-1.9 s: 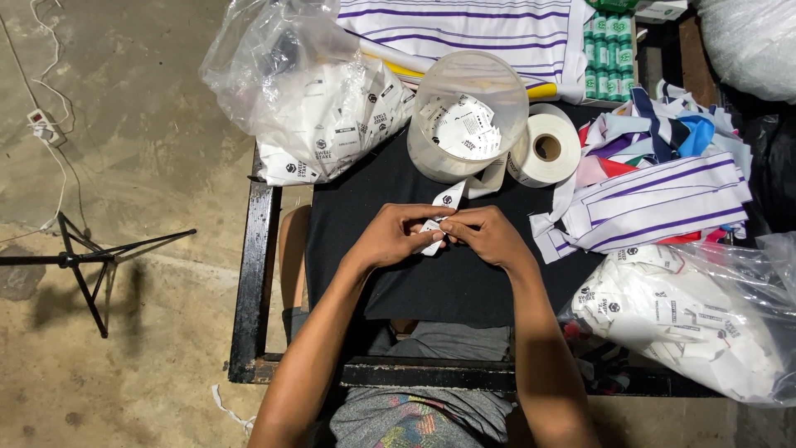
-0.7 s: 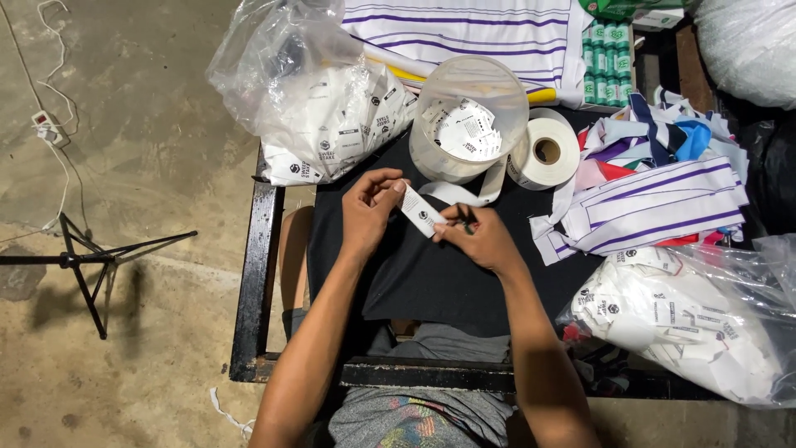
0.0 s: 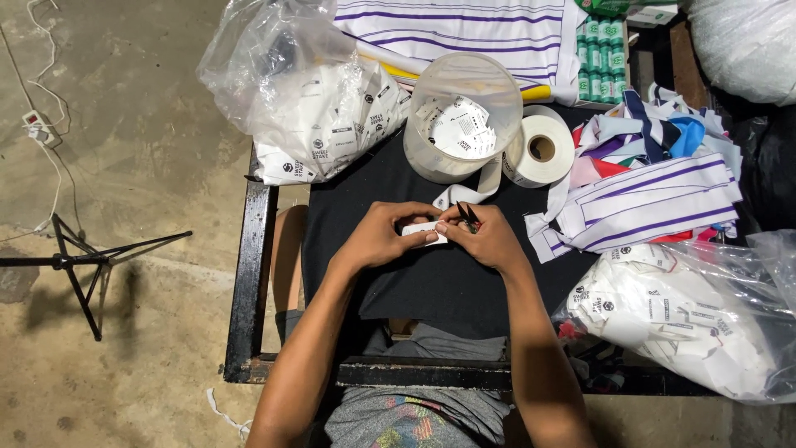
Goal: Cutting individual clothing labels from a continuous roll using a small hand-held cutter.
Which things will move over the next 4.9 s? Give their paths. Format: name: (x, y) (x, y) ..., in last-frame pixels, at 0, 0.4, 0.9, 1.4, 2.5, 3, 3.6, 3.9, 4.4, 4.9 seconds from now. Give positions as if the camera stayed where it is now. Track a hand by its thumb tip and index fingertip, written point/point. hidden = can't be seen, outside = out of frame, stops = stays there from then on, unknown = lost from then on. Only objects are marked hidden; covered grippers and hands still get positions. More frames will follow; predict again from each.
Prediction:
white printed clothing label: (424, 233) (413, 208) (415, 212) stops
left hand: (435, 237)/(443, 212) (420, 200)/(418, 192) (424, 204)/(427, 197) (426, 208)/(430, 200) stops
right hand: (439, 228)/(437, 224) (447, 215)/(444, 209) (445, 208)/(433, 193) (437, 214)/(432, 197) stops

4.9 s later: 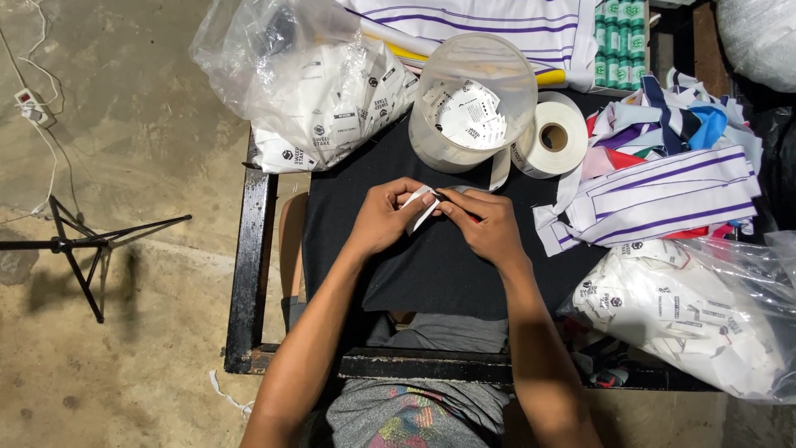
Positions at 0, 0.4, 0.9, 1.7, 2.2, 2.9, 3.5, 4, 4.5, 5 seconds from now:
white printed clothing label: (422, 205) (422, 206) (422, 206) (422, 207) (423, 207) (422, 208) (423, 209) (423, 210) (424, 206) (401, 190)
left hand: (430, 198)/(432, 196) (430, 198)/(433, 195) (431, 199)/(432, 197) (432, 201)/(435, 198) (429, 198)/(436, 197) (430, 198)/(438, 197) (433, 198)/(440, 198) (434, 198)/(441, 199) (431, 189)/(438, 185) (399, 172)/(406, 160)
right hand: (440, 203)/(433, 187) (441, 203)/(433, 187) (441, 204)/(433, 187) (440, 203)/(431, 186) (439, 203)/(431, 186) (439, 201)/(431, 186) (437, 203)/(430, 186) (439, 201)/(431, 186) (451, 193)/(448, 179) (444, 211)/(442, 202)

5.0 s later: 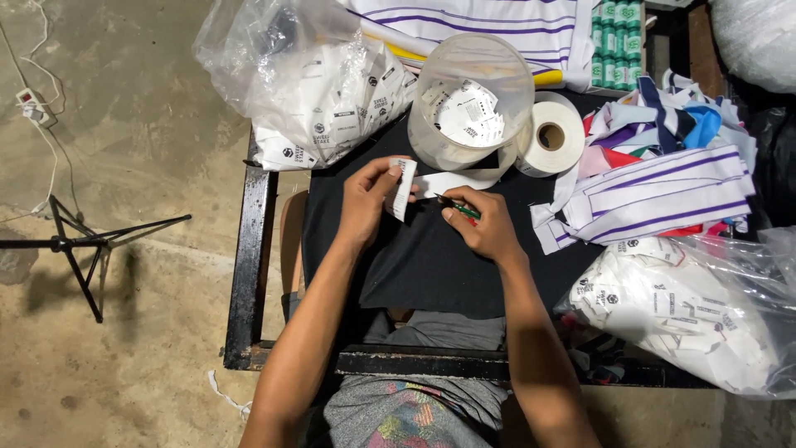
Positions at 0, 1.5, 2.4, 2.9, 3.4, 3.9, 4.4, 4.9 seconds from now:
red and green thread snips: (460, 207) (464, 211) (482, 195) (523, 178) (539, 176) (541, 178) (478, 204) (485, 195)
white label roll: (549, 136) (549, 136) (549, 136) (549, 136) (554, 131) (551, 114) stops
white printed clothing label: (400, 187) (465, 119) (471, 123) stops
left hand: (399, 168)/(406, 157) (491, 107)/(507, 98) (443, 205)/(452, 190) (430, 222)/(430, 231) (426, 235)/(430, 241) (425, 239)/(432, 249) (440, 218)/(441, 235) (440, 216)/(436, 176)
right hand: (443, 207)/(441, 199) (436, 203)/(449, 207) (475, 183)/(455, 205) (515, 161)/(503, 182) (529, 164)/(519, 167) (526, 168)/(538, 152) (453, 207)/(456, 210) (456, 192)/(456, 188)

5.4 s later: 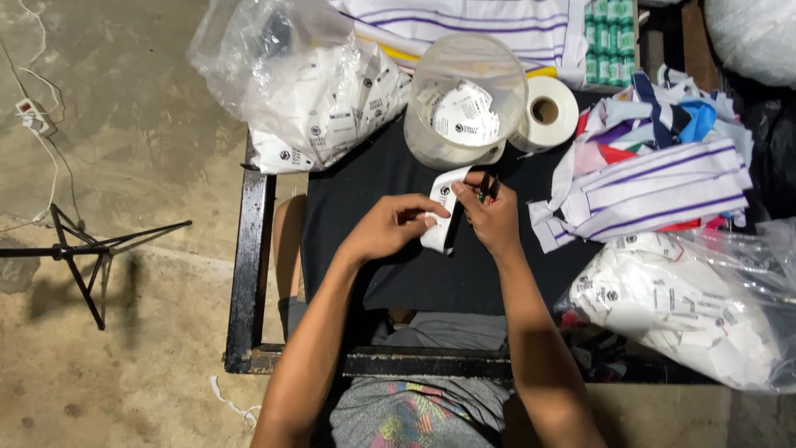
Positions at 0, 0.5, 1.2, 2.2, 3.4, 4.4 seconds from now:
red and green thread snips: (485, 190) (471, 197) (450, 206) stops
white printed clothing label: (435, 234) (417, 224) (419, 229) stops
left hand: (434, 220)/(447, 213) (428, 213)/(434, 188) (431, 215)/(440, 188) (432, 219)/(444, 193) stops
right hand: (457, 185)/(458, 182) (470, 188)/(457, 180) (455, 212)/(442, 202) stops

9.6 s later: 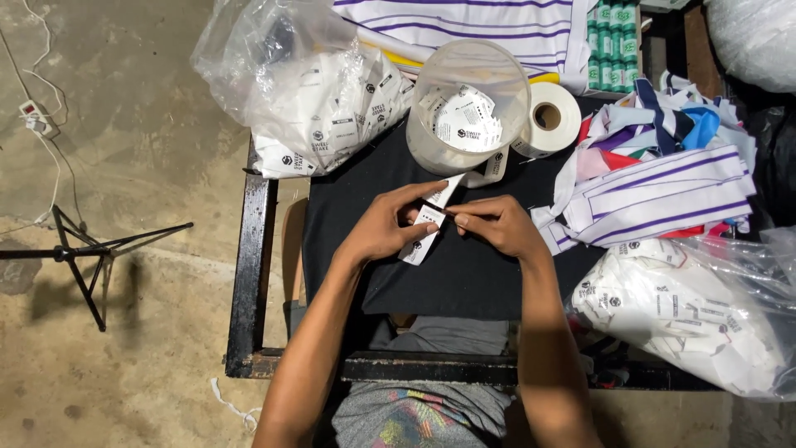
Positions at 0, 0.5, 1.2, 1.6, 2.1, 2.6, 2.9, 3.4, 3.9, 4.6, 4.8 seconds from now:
red and green thread snips: (450, 214) (469, 210) (467, 208) (466, 210) (465, 210) (481, 206) (452, 230) (431, 209) (429, 211) (422, 207) (414, 207)
white label roll: (546, 118) (546, 118) (546, 118) (546, 118) (546, 118) (546, 118) (546, 118) (546, 118) (545, 120) (532, 137) (532, 138)
white printed clothing label: (422, 235) (420, 221) (501, 79) (490, 92) (475, 110) (460, 127) stops
left hand: (435, 231)/(446, 188) (426, 222)/(428, 183) (491, 76)/(513, 79) (463, 130)/(469, 125) (465, 111)/(487, 107) (423, 186)/(442, 194) (455, 231)/(460, 190) (432, 217)/(444, 207) (437, 220)/(444, 207) (444, 221)/(449, 208) (437, 218)/(441, 209)
right hand: (457, 217)/(444, 207) (472, 214)/(461, 203) (470, 213)/(457, 205) (469, 214)/(460, 203) (468, 213)/(458, 203) (476, 214)/(469, 196) (456, 215)/(455, 206) (536, 178)/(540, 179) (495, 192)/(497, 172) (449, 248)/(436, 244) (465, 239)/(451, 239)

